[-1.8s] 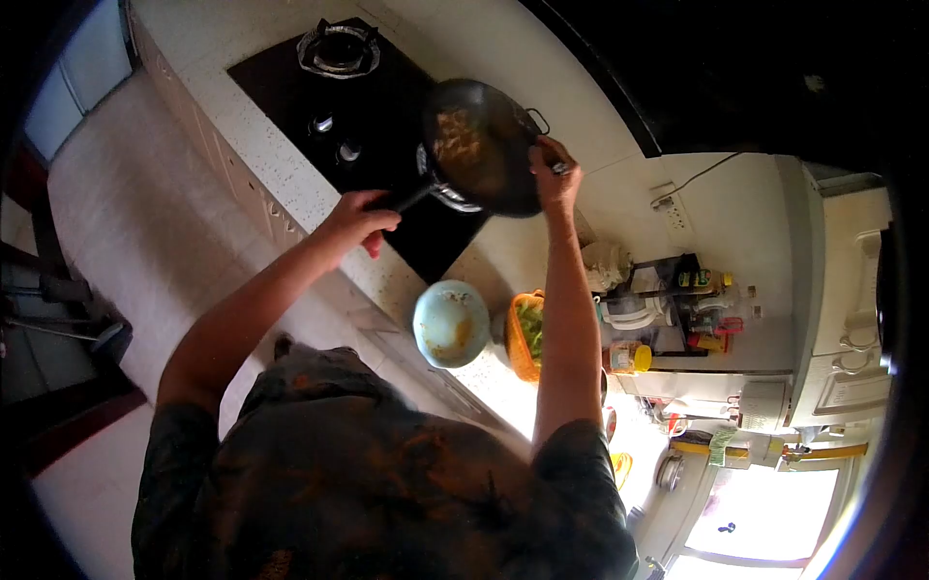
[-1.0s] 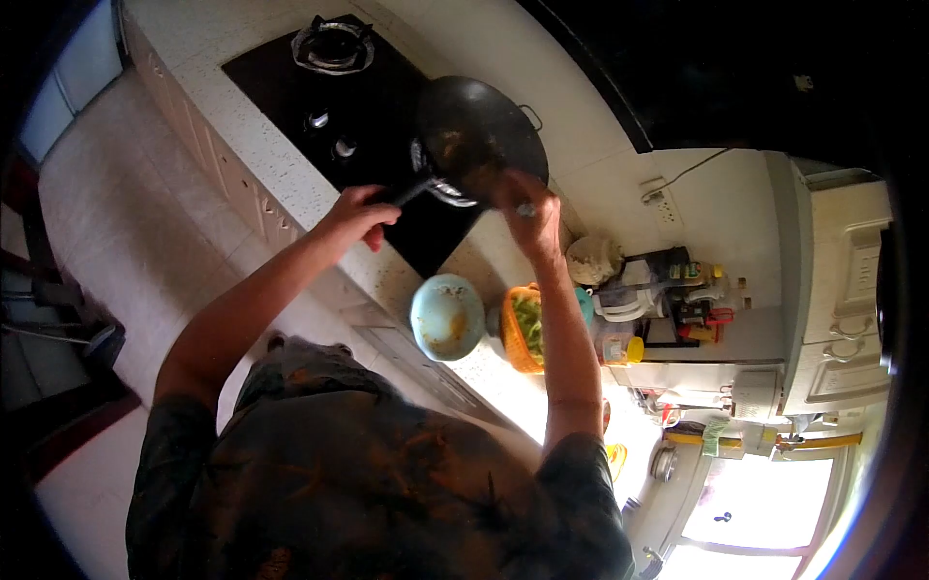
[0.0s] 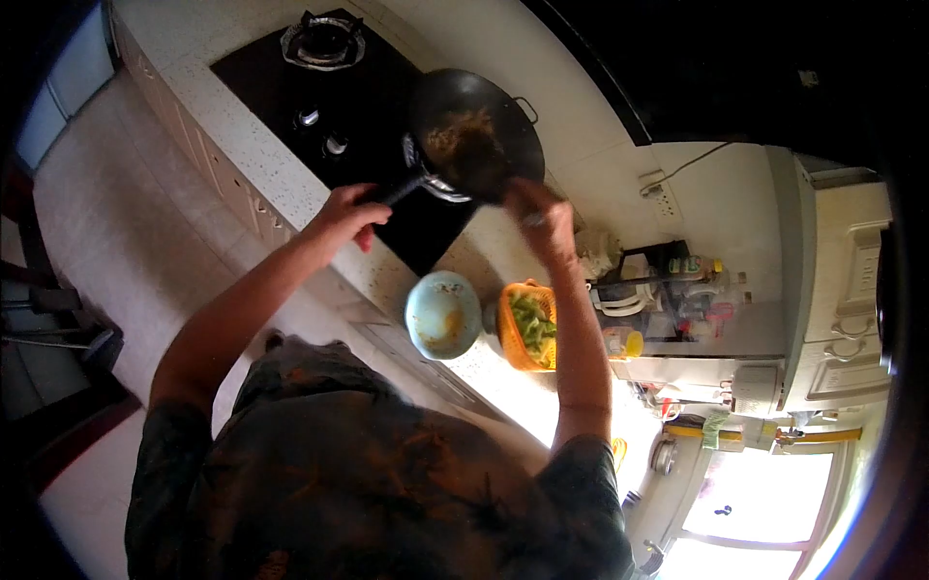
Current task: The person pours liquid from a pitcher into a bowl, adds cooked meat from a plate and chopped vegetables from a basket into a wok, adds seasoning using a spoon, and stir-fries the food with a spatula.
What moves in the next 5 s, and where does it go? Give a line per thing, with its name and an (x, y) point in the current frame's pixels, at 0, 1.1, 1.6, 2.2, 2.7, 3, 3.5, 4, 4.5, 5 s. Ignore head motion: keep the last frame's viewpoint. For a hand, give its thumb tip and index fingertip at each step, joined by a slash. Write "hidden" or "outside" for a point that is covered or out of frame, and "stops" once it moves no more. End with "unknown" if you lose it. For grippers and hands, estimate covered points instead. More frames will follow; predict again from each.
black wok: (476, 135) (476, 136) (475, 136) (480, 139) (497, 152) (502, 161) (493, 150) (483, 140) (482, 136) (498, 148)
spatula with wooden handle: (504, 181) (519, 146) (519, 153) (473, 180) (455, 195) stops
orange plastic basket: (530, 326) (530, 326) (530, 326) (530, 326) (530, 326) (544, 332) (590, 302) (558, 142) (565, 134) (600, 229)
chopped green vegetables: (534, 325) (534, 325) (534, 325) (534, 325) (534, 325) (530, 326) (573, 297) (544, 148) (486, 146) (486, 146)
right hand: (519, 199)/(522, 184) (531, 155)/(531, 141) (518, 167)/(522, 153) (474, 208)/(476, 189) (583, 296)/(601, 290) (571, 356)/(571, 365) (615, 335)/(608, 338) (587, 149)/(610, 140) (591, 137)/(623, 117) (622, 275)/(616, 276)

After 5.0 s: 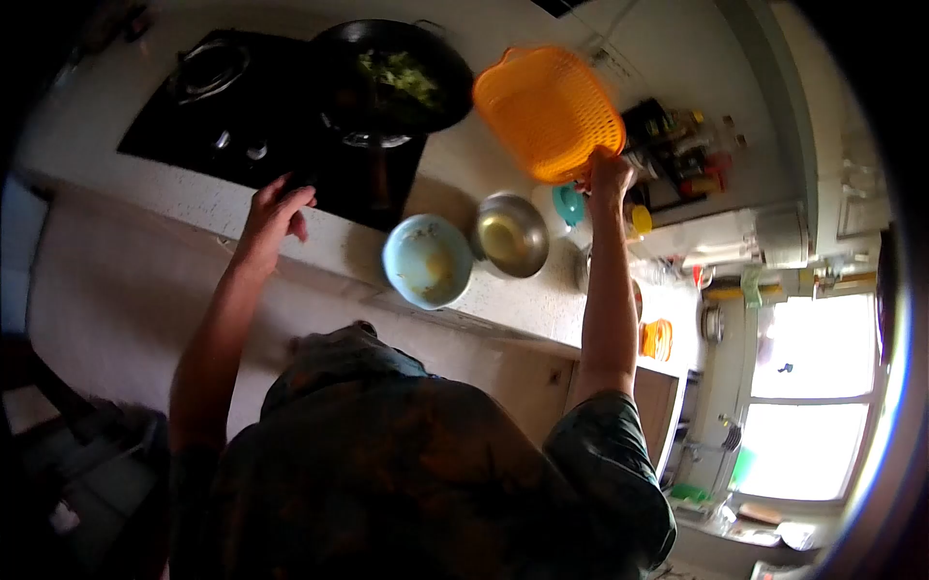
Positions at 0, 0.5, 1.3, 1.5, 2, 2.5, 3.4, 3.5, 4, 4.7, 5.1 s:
spatula with wooden handle: (379, 154) (379, 154) (379, 154) (379, 154) (371, 126) (465, 42) (482, 51) (488, 65) (468, 56) (467, 59) (468, 41)
orange plastic basket: (549, 113) (604, 275) (708, 355) stops
chopped green vegetables: (398, 78) (398, 78) (398, 78) (398, 78) (398, 78) (384, 91) (376, 91) (377, 90) (374, 83) (376, 77) (363, 89)
right hand: (592, 152)/(587, 155) (640, 326)/(633, 329) (574, 200)/(569, 191) (457, 194)/(456, 147) (378, 171)/(377, 146) (481, 19)/(484, 21) (502, 20)/(502, 27) (508, 25)/(509, 35) (508, 44)/(497, 45) (495, 51)/(482, 50) (507, 30)/(500, 23)

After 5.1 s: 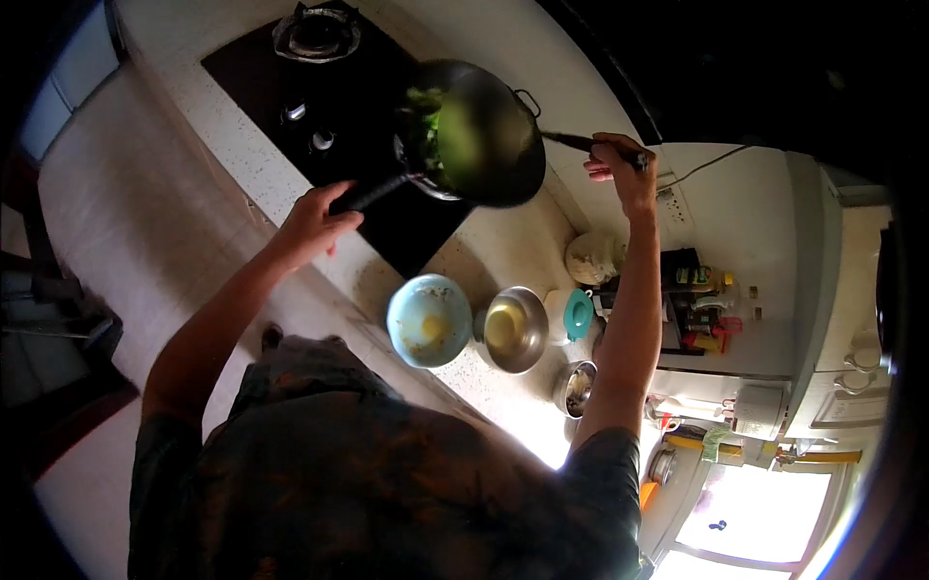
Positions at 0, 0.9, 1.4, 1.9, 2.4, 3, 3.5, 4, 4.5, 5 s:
spatula with wooden handle: (563, 139) (546, 156) (508, 231) (506, 211) (492, 242) (463, 213) stops
chopped green vegetables: (444, 132) (454, 128) (445, 131) (456, 131) (462, 139) (457, 133) stops
large steel bowl: (511, 329) (511, 329) (511, 329) (511, 329) (511, 329) (511, 329) (515, 330) (523, 362) (533, 388) (529, 388)
left hand: (360, 215)/(356, 187) (359, 216)/(357, 187) (361, 218)/(359, 190) (362, 218)/(356, 192) (363, 217)/(361, 192) (288, 222)/(302, 228) (473, 335)/(472, 329) (557, 314)/(553, 308) (576, 342)/(569, 341) (558, 323)/(544, 325)
right hand: (604, 148)/(600, 137) (558, 172)/(558, 159) (509, 267)/(512, 228) (509, 251)/(511, 218) (491, 298)/(489, 267) (531, 306)/(538, 284) (528, 368)/(515, 372) (540, 393)/(531, 400) (554, 419)/(541, 425) (597, 398)/(588, 394)

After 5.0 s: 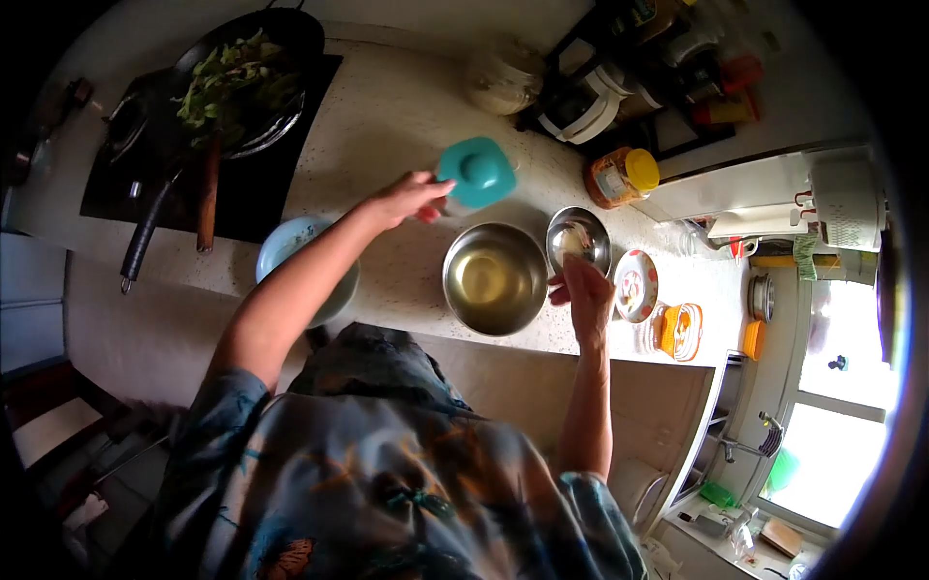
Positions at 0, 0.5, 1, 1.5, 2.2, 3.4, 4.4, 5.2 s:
clear seasoning container with teal lid: (473, 175) (396, 193) (352, 216) (348, 218) (305, 248) (198, 308) stops
small white seasoning spoon: hidden (439, 168) (360, 228) (362, 239) (331, 50) (199, 31) (262, 6) (175, 39)
left hand: (455, 182)/(448, 194) (340, 239)/(351, 242) (276, 292)/(297, 251) (273, 296)/(293, 252) (263, 300)/(271, 289) (173, 371)/(183, 352) (178, 369)/(187, 353) (184, 371)/(192, 360)
right hand: (571, 261)/(561, 259) (455, 178)/(460, 160) (383, 214)/(397, 212) (399, 227)/(408, 243) (394, 47)/(391, 57) (227, 3)/(230, 5) outside (190, 14)/(199, 19)

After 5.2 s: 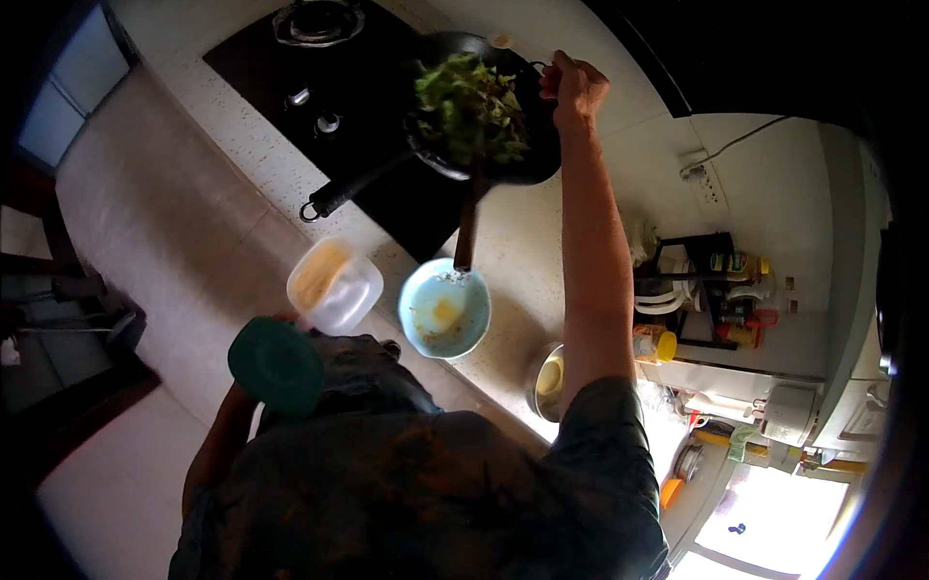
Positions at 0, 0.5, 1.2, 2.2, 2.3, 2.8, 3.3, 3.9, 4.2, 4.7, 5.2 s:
spatula with wooden handle: (472, 193) (472, 193) (472, 193) (472, 193) (472, 193) (472, 193) (472, 193) (472, 193) (472, 193) (478, 191) (496, 208)
clear seasoning container with teal lid: (334, 286) (333, 286) (360, 296) (349, 298) (352, 297) (374, 312) (469, 331) (616, 325) (617, 298) (599, 296) (599, 296)
small white seasoning spoon: (523, 51) (547, 27) (388, 315) (461, 259) (516, 183) (515, 49) (603, 160) hidden hidden hidden hidden
left hand: (287, 333)/(297, 325) (283, 327)/(299, 318) (288, 325)/(310, 309) (305, 354)/(311, 316) (309, 357)/(313, 320) (311, 353)/(329, 327) (398, 352)/(410, 336) (568, 318)/(554, 321) (594, 300)/(581, 300) (429, 273)/(428, 275) (339, 180)/(345, 187)
right hand: (559, 54)/(554, 63) (557, 47)/(561, 57) (423, 312)/(424, 314) (531, 265)/(524, 290) (576, 215)/(569, 234) (549, 57)/(545, 63) (649, 185)/(642, 190) (647, 349)/(650, 347) (617, 369)/(622, 359) (464, 256)/(469, 216) (497, 273)/(498, 237)

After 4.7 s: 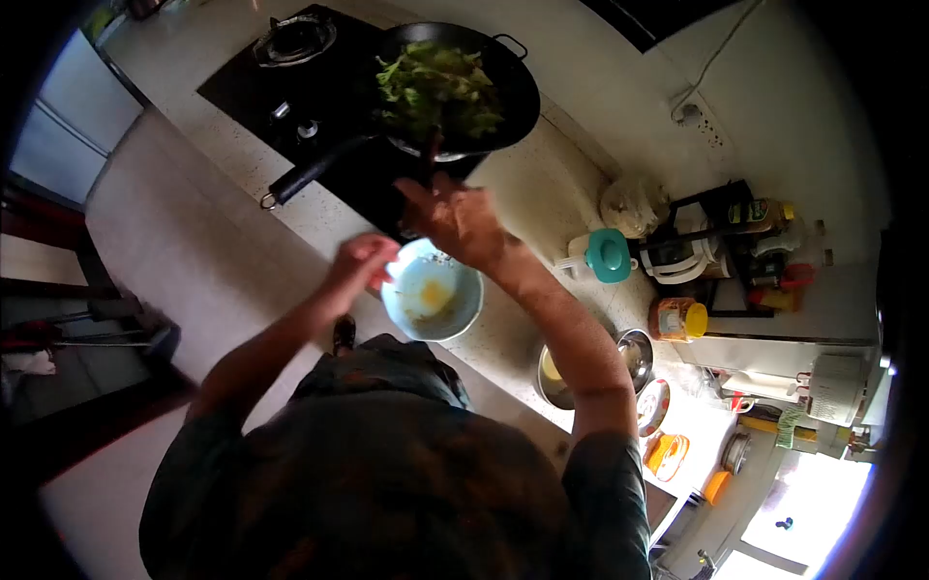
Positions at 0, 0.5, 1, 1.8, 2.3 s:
spatula with wooden handle: (430, 159) (411, 160) (435, 109) (515, 85) (541, 73)
chopped green vegetables: (438, 93) (418, 90) (427, 75) (432, 84) (435, 93)
left hand: (391, 247)/(395, 251) (283, 168)/(299, 175) (306, 181)/(311, 168) (310, 183)/(306, 151) (307, 183)/(304, 152)
right hand: (413, 222)/(408, 181) (390, 214)/(382, 177) (420, 119)/(420, 102) (534, 69)/(530, 75) (572, 59)/(569, 63)

